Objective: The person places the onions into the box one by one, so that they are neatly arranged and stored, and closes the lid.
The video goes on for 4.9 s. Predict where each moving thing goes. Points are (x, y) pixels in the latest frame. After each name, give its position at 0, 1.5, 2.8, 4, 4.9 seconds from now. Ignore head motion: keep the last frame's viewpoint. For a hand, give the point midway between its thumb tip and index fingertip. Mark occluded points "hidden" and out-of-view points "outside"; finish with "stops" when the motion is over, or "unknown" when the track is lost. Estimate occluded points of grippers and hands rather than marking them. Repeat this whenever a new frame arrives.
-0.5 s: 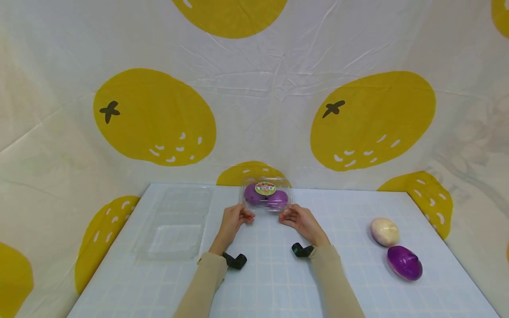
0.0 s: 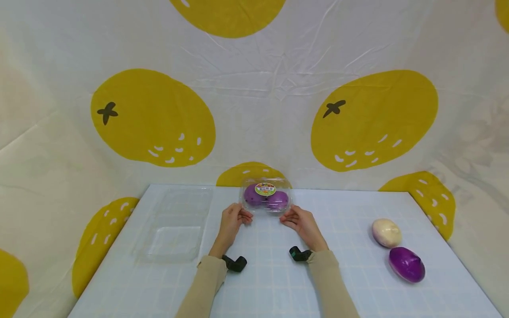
unlabeled clear clamshell box: (176, 224) (176, 224) (176, 224) (178, 228) (193, 247)
left hand: (241, 209) (245, 219) (125, 236) (133, 254) (150, 282)
right hand: (288, 211) (310, 194) (204, 249) (197, 260) (223, 286)

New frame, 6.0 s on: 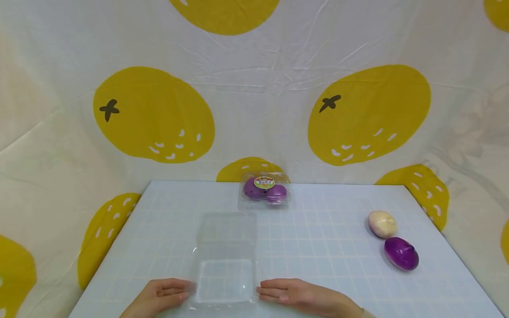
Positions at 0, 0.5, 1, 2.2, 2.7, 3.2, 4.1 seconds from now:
unlabeled clear clamshell box: (227, 258) (243, 261) (256, 261) (263, 259) (265, 258) (267, 256) (268, 256)
left hand: (186, 294) (205, 296) (220, 295) (227, 277) (233, 282) (239, 282) (236, 273)
right hand: (270, 296) (289, 297) (307, 293) (310, 268) (303, 284) (304, 278) (342, 248)

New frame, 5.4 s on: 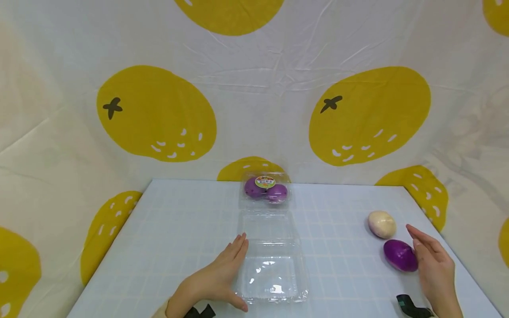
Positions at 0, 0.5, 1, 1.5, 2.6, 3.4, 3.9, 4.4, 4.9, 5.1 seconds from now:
purple onion: (401, 255) (399, 253) (396, 252) (396, 252) (386, 249) (361, 234) (347, 228) (328, 225) (304, 225) (294, 227)
right hand: (416, 233) (405, 238) (399, 244) (399, 245) (388, 244) (363, 231) (347, 228) (327, 225) (302, 227) (292, 229)

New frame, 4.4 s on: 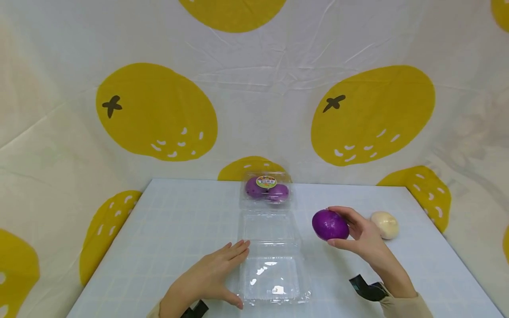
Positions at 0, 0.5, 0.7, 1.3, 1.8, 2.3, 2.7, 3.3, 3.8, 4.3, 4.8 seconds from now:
purple onion: (331, 226) (307, 227) (297, 228) (273, 248) (268, 266) (258, 274) (257, 269) stops
right hand: (330, 226) (305, 228) (295, 230) (270, 249) (261, 268) (252, 277) (253, 272) (252, 270) (254, 271) (265, 261) (287, 235)

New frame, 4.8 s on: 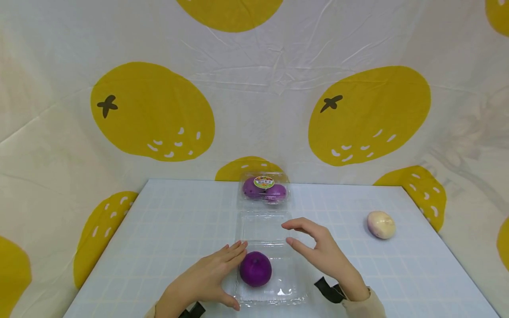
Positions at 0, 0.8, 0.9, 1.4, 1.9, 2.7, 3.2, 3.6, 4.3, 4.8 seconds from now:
white onion: (381, 225) (381, 225) (381, 225) (381, 225) (381, 225) (380, 225) (379, 224) (375, 220) (364, 214) (348, 220)
right hand: (285, 235) (361, 201) (370, 201) (399, 205) (400, 212) (385, 224) (384, 223) (380, 218) (367, 211) (350, 218)

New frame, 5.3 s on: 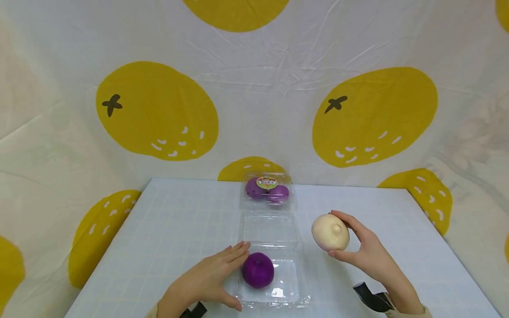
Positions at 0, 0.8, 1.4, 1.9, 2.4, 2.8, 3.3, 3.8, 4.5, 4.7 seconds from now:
white onion: (330, 233) (297, 265) (289, 280) (285, 284) stops
right hand: (329, 235) (295, 267) (285, 283) (279, 284) (280, 283) (280, 287) (282, 277) (291, 243) (297, 238) (297, 238)

